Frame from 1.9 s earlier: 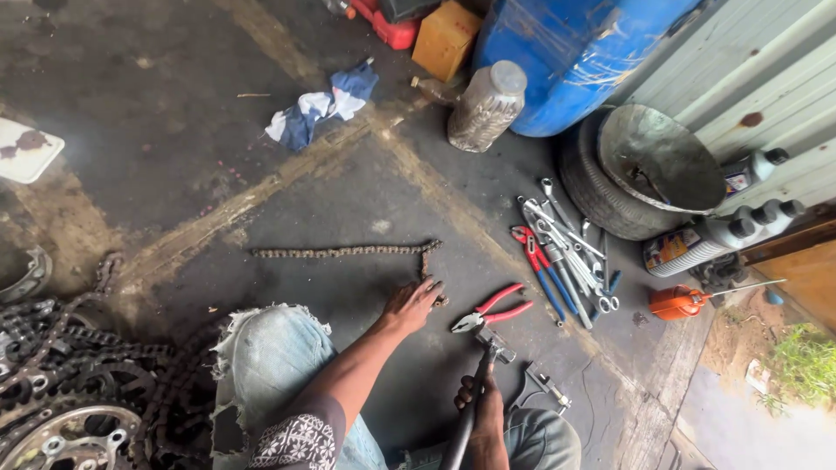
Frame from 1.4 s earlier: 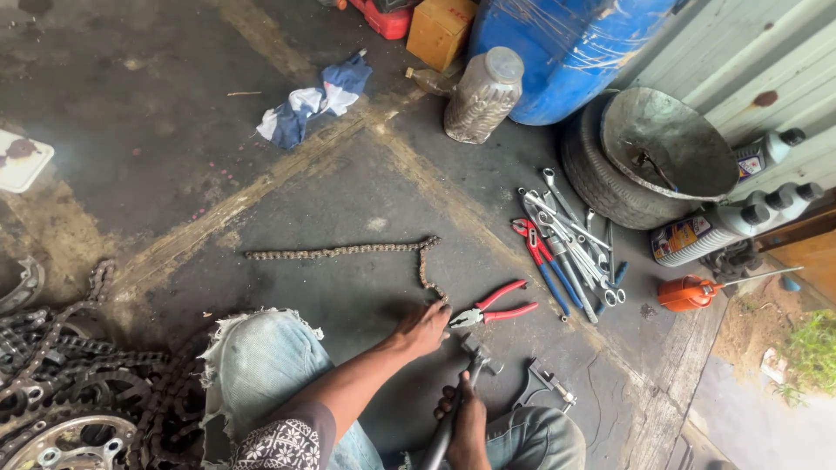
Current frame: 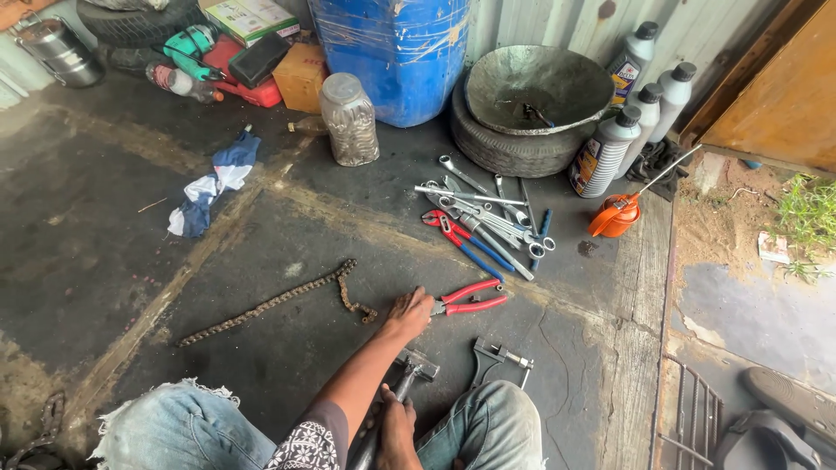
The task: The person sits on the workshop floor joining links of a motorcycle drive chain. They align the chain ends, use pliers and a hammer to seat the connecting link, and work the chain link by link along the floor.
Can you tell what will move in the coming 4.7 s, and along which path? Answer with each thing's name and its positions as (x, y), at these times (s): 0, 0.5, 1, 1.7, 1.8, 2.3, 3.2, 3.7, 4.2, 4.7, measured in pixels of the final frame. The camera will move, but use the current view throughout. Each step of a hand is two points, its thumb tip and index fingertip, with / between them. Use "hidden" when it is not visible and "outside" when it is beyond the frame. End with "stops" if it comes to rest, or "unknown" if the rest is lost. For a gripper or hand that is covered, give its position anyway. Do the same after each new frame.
rusty drive chain length: (302, 290) (302, 290) (302, 290) (290, 288) (290, 288) (295, 286) (291, 289) (290, 288) (297, 281) (261, 298)
metal-handled hammer: (400, 394) (406, 388) (404, 385) (395, 395) (396, 392) (391, 392) (389, 394) (390, 392) (393, 388) (413, 357)
red-handled combination pliers: (457, 303) (476, 298) (499, 303) stops
left hand: (428, 312)/(426, 306) (449, 294)/(447, 294) (438, 303)/(444, 278) (369, 328)/(363, 315) (375, 329)/(367, 314) (368, 314)/(369, 292) (379, 309)/(389, 305) (381, 310)/(382, 306) (377, 306)/(379, 289) (357, 313)/(349, 290)
right hand: (385, 388)/(386, 394) (393, 388)/(395, 385) (391, 376)/(385, 386) (383, 378)/(382, 392) (382, 378)/(382, 391) (379, 377)/(378, 391) (376, 379)/(377, 395) (375, 378)/(378, 392) (387, 368)/(381, 382) (402, 360)/(405, 361)

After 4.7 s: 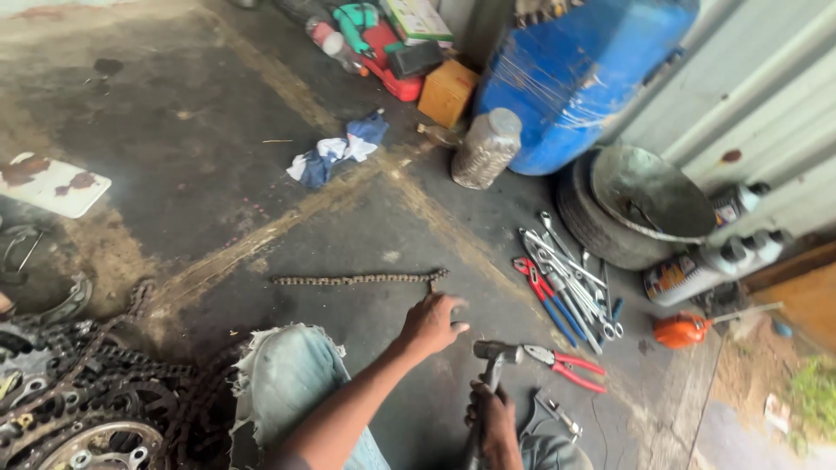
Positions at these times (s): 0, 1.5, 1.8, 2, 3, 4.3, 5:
metal-handled hammer: (487, 385) (476, 352) stops
left hand: (468, 328)/(465, 304) (450, 328)/(451, 312) (452, 329)/(450, 307) (445, 329)/(430, 301) (442, 310)/(429, 309) (449, 312)/(434, 311) (451, 320)/(442, 322)
right hand: (477, 384)/(476, 385) (462, 354)/(481, 334) (464, 354)/(482, 333) (463, 354)/(481, 335) (465, 355)/(481, 342) (467, 354)/(480, 345) (464, 353)/(480, 338)

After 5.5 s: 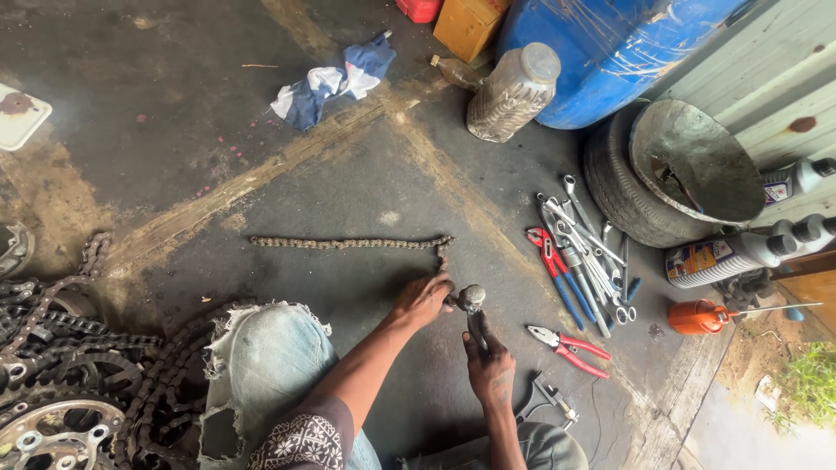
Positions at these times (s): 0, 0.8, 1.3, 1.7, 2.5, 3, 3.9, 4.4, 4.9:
left hand: (448, 306)/(446, 292) (440, 291)/(439, 286) stops

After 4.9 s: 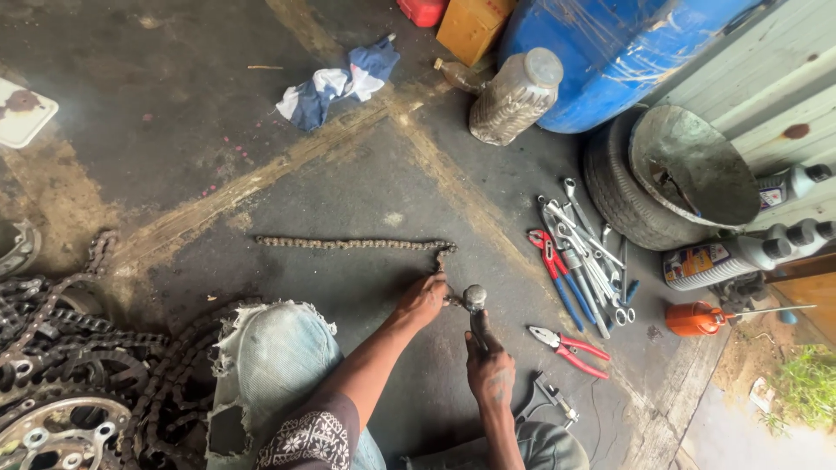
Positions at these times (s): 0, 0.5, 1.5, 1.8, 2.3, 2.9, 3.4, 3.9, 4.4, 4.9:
metal-handled hammer: (479, 332) (483, 334) (479, 339) (485, 340) (477, 332) (511, 324) (503, 347) (480, 333) (509, 331) (475, 334)
right hand: (470, 336)/(484, 318) (471, 335)/(487, 317) (472, 344)/(482, 337) (474, 341)/(489, 325) (467, 336)/(480, 323) (493, 334)/(506, 321) (489, 345)/(503, 332) (467, 333)/(480, 317) (483, 327)/(503, 307) (466, 335)/(479, 320)

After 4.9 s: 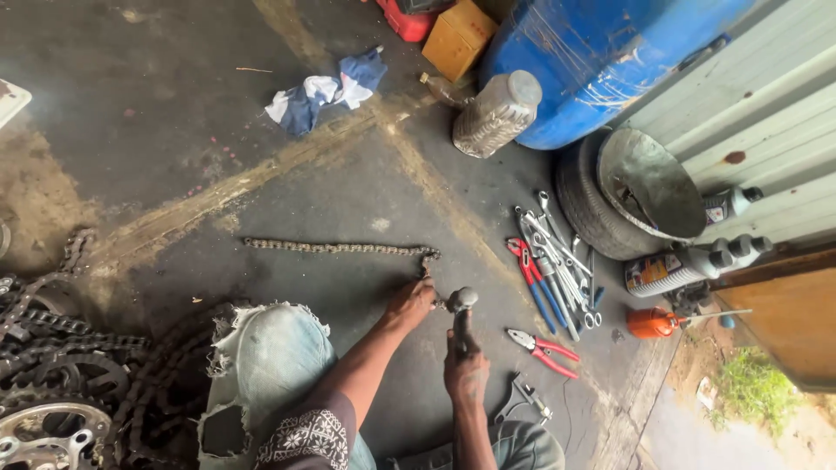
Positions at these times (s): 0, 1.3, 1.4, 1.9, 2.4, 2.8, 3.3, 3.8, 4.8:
metal-handled hammer: (461, 333) (460, 343) (467, 347) (464, 349) (464, 331) (468, 345) (456, 364) (438, 379) (422, 393)
left hand: (433, 304)/(431, 300) (427, 297)/(423, 288) (427, 296)/(428, 297) (431, 299)/(432, 297) (431, 298)/(430, 296) (429, 289)/(434, 280) (439, 300)/(438, 297) stops
right hand: (452, 334)/(464, 319) (450, 341)/(465, 330) (454, 345)/(470, 336) (453, 345)/(477, 335) (455, 329)/(476, 315) (459, 335)/(468, 332) (447, 366)/(453, 362) (425, 389)/(442, 388) unknown

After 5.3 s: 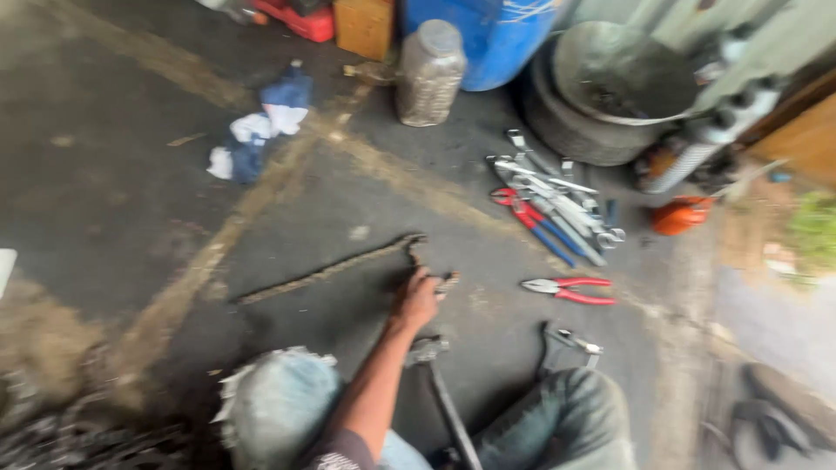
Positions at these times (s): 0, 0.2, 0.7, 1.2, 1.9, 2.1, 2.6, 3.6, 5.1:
rusty drive chain length: (358, 258) (350, 254) (362, 254) (367, 255) (368, 253) (368, 253) (371, 253) (370, 275) (370, 275)
metal chain breaker tool: (567, 341) (567, 341) (567, 341) (567, 341) (567, 341) (567, 341) (567, 341) (550, 340) (481, 331)
left hand: (436, 295)/(435, 282) (436, 292)/(433, 282) (440, 298)/(438, 278) (441, 297)/(441, 281) (438, 293)/(434, 280) (439, 297)/(436, 287) (441, 296)/(439, 290) (495, 304)/(487, 279) (491, 330)/(468, 325)

